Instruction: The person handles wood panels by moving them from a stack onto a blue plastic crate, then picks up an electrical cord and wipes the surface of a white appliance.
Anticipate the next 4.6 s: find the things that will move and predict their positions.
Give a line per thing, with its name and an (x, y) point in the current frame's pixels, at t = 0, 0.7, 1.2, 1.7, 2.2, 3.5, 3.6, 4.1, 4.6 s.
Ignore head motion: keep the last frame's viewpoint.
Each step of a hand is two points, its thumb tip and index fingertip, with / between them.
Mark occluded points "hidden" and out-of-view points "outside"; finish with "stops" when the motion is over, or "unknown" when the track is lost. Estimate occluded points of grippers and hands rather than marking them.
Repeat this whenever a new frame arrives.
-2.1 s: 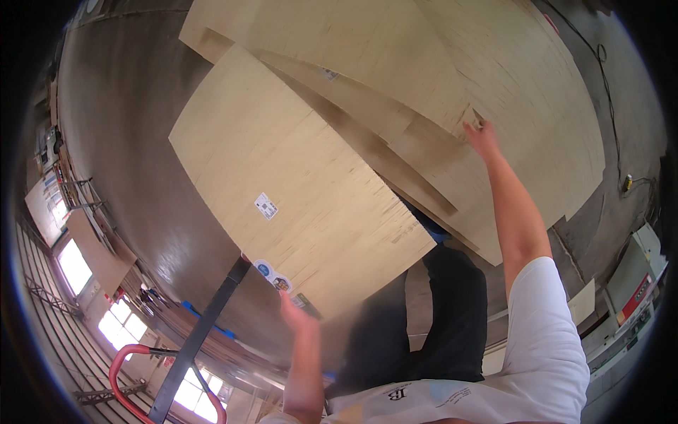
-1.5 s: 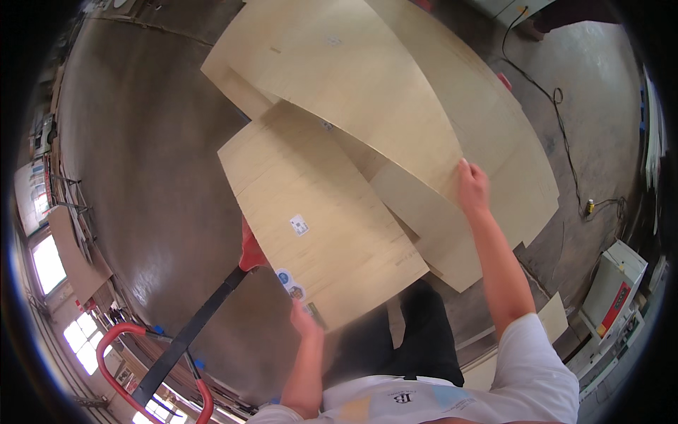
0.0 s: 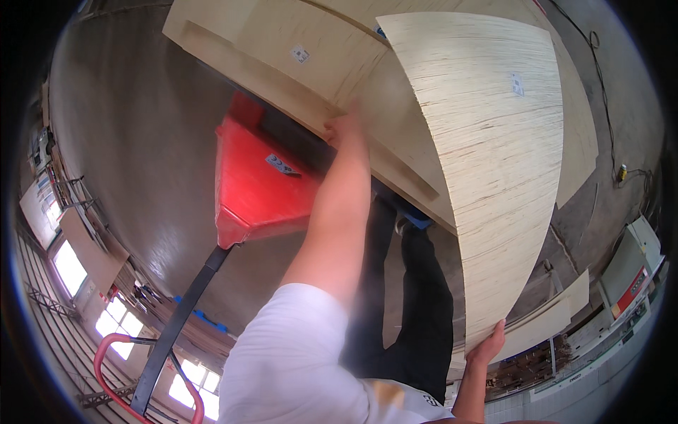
rectangular plywood panel with stickers: (358, 15) (358, 15) (358, 15) (358, 15) (358, 15) (391, 33) (369, 38) (330, 154) (330, 190)
triangular plywood panel: (493, 143) (507, 145) (540, 196) outside outside outside outside (323, 50) (306, 90)
short plywood panel with white label: (302, 58) (298, 58) (364, 52) (423, 53) (470, 60) (481, 47) (467, 50) (423, 116) (417, 146)
left hand: (357, 103)/(325, 128) (307, 126)/(315, 120) (384, 86)/(386, 92) (361, 240)/(363, 240) (369, 197)/(370, 199) (446, 65)/(448, 66) (427, 78)/(430, 77) (349, 213)/(358, 206) (352, 245)/(364, 241)
right hand: (505, 321)/(495, 313) (511, 325)/(502, 316) (509, 365)/(503, 356) (545, 152)/(533, 159) (441, 220)/(450, 205) (428, 283)/(435, 278) (428, 282)/(435, 276) (470, 243)/(474, 241) (397, 112)/(446, 80)

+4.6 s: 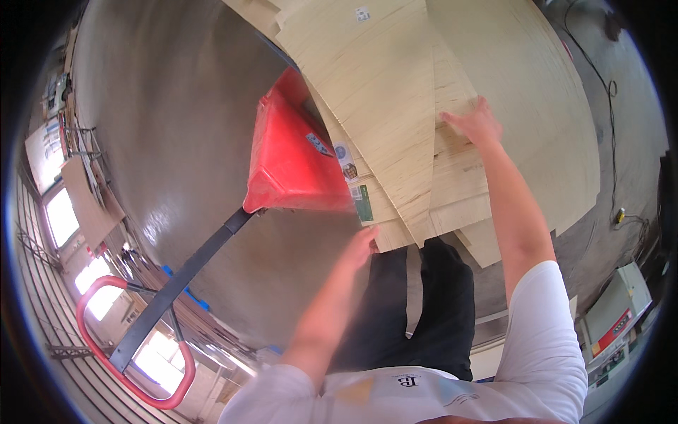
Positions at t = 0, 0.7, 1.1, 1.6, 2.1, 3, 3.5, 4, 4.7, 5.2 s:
rectangular plywood panel with stickers: (366, 175) (368, 191) (347, 170) (335, 97) (479, 2) hidden hidden hidden hidden hidden
triangular plywood panel: (373, 79) (371, 84) (342, 74) outside hidden hidden hidden hidden hidden hidden
short plywood panel with white label: (453, 148) (451, 143) (429, 181) (441, 170) (539, 136) hidden hidden hidden hidden hidden
large plywood sheet: (477, 64) (477, 64) (477, 64) (477, 64) (477, 64) (477, 64) (477, 64) (477, 64) (447, 52) (499, 149)
left hand: (375, 229)/(385, 229) (344, 131)/(345, 131) (300, 147)/(298, 144) (228, 92)/(225, 90) outside (489, 118)/(486, 99) (385, 187)/(386, 187) (411, 200)/(411, 200) (445, 170)/(445, 174) (463, 292)/(458, 291)
right hand: (444, 116)/(484, 101) (454, 115)/(485, 108) (447, 153)/(470, 154) (477, 158)/(500, 174) (586, 138)/(583, 148) (605, 117)/(592, 120) (512, 258)/(506, 256) (519, 299)/(518, 294) (445, 316)/(456, 309) (483, 307)/(475, 296)

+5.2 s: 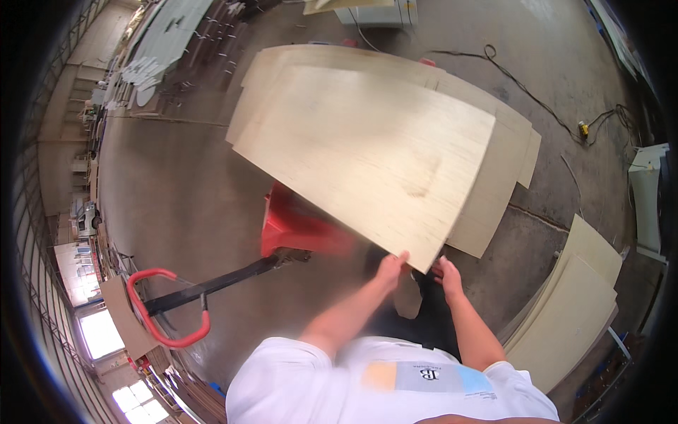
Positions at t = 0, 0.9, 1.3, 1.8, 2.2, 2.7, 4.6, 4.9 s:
large plywood sheet: (366, 154) (418, 251) (494, 289) (556, 325) (566, 312) stops
narrow plywood strip with blue sticker: hidden hidden (345, 147) (345, 147) (345, 147) (345, 147) (338, 144) (341, 128)
left hand: (409, 251)/(411, 256) (309, 278)/(321, 265) (416, 333)/(426, 329) (538, 348)/(538, 346) (468, 375)/(470, 372) (363, 281)/(365, 274) (359, 171)/(359, 172) (359, 142)/(357, 141)
right hand: (443, 260)/(438, 260) (485, 380)/(479, 385) outside outside (488, 396)/(490, 397) (461, 333)/(466, 328) (414, 262)/(422, 256) (414, 260)/(422, 256)

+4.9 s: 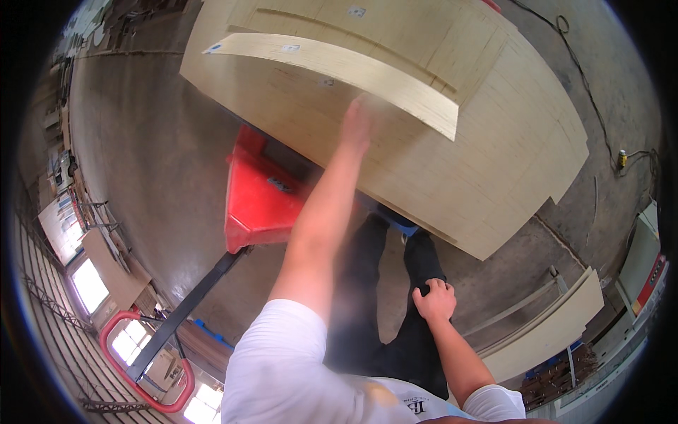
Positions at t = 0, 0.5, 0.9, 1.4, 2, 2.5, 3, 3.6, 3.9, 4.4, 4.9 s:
narrow plywood strip with blue sticker: (344, 66) (341, 66) (352, 37) (366, 42) (388, 53) (378, 90) (448, 190) (393, 252) (385, 241) (374, 166) (391, 116)
long plywood panel: (381, 23) (381, 23) (381, 23) (381, 23) (426, 56) (430, 92) (534, 188) hidden hidden hidden hidden
left hand: (374, 103)/(369, 95) (367, 88)/(362, 87) (382, 70)/(380, 71) (423, 224)/(427, 222) (420, 202)/(424, 199) (392, 217)/(397, 212) (383, 170)/(391, 166) (276, 244)/(306, 219) (268, 162)/(294, 147) (255, 130)/(287, 113) (267, 91)/(305, 79)
right hand: (420, 291)/(431, 283) (424, 291)/(434, 285) (420, 287)/(429, 282) (459, 158)/(466, 156) (469, 87)/(476, 94) (486, 178)/(488, 178) (537, 312)/(540, 308) (542, 364)/(537, 355) (571, 371)/(565, 360) (589, 327)/(578, 321) (607, 282)/(590, 288)

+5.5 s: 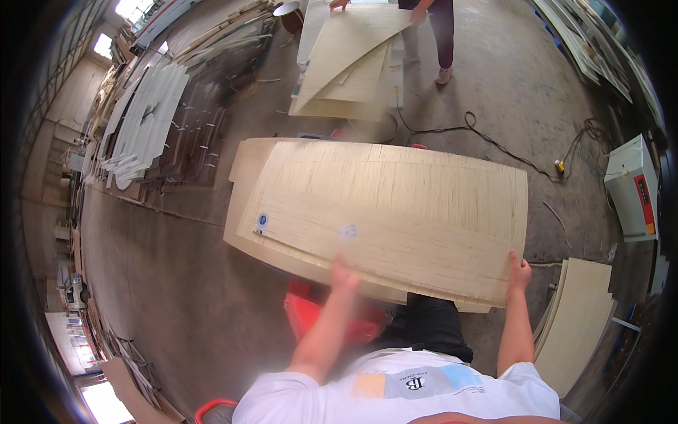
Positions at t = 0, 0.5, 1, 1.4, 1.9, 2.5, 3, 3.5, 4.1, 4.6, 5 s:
narrow plywood strip with blue sticker: (381, 246) (383, 241) (381, 181) (384, 189) (403, 148) (421, 99) hidden hidden hidden hidden hidden
long plywood panel: (392, 196) (396, 186) (403, 134) (407, 142) (430, 111) (455, 80) (488, 61) hidden hidden hidden hidden
small rectangular plywood piece: (348, 257) (348, 257) (348, 257) (348, 257) (348, 257) (348, 257) (348, 257) (348, 257) (350, 248) (356, 283) (372, 283)
left hand: (339, 252)/(348, 245) (337, 245)/(347, 239) (329, 180)/(339, 174) (335, 189)/(345, 183) (353, 144)/(363, 140) (371, 84)/(377, 83) (403, 236)/(406, 239) (367, 322)/(370, 323) (393, 244)/(390, 234) (368, 309)/(364, 311) (375, 305)/(371, 304)
right hand: (513, 251)/(511, 262) (514, 252)/(512, 262) (513, 224)/(509, 227) (510, 233)/(507, 236) (522, 215)/(518, 217) (530, 183)/(523, 189) (498, 151)/(489, 156) (474, 292)/(473, 293) (439, 352)/(446, 340) (442, 346)/(446, 334) (440, 353)/(447, 342)

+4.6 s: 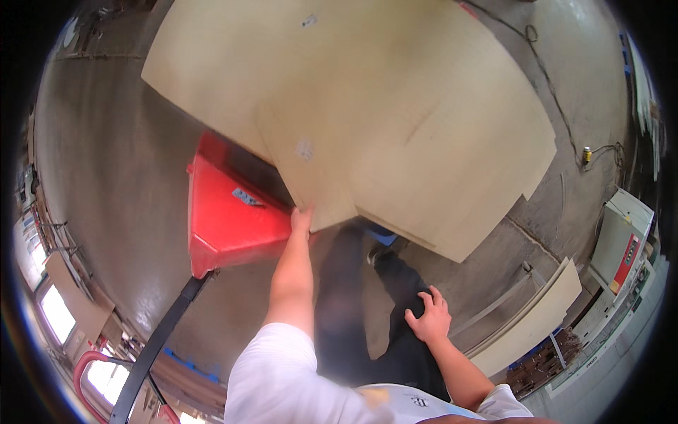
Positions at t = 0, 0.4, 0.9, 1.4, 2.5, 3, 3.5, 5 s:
small rectangular plywood piece: (307, 159) (356, 195) hidden hidden hidden hidden hidden hidden
large plywood sheet: (355, 79) (355, 79) (355, 79) (355, 79) (435, 127) (540, 214) hidden outside
left hand: (313, 203)/(306, 202) (329, 212)/(323, 206) unknown
right hand: (411, 312)/(422, 296) (402, 320)/(415, 302) (404, 338)/(414, 325) (380, 342)/(404, 318) (408, 315)/(419, 304) (402, 314)/(409, 305) (477, 342)/(472, 330) outside

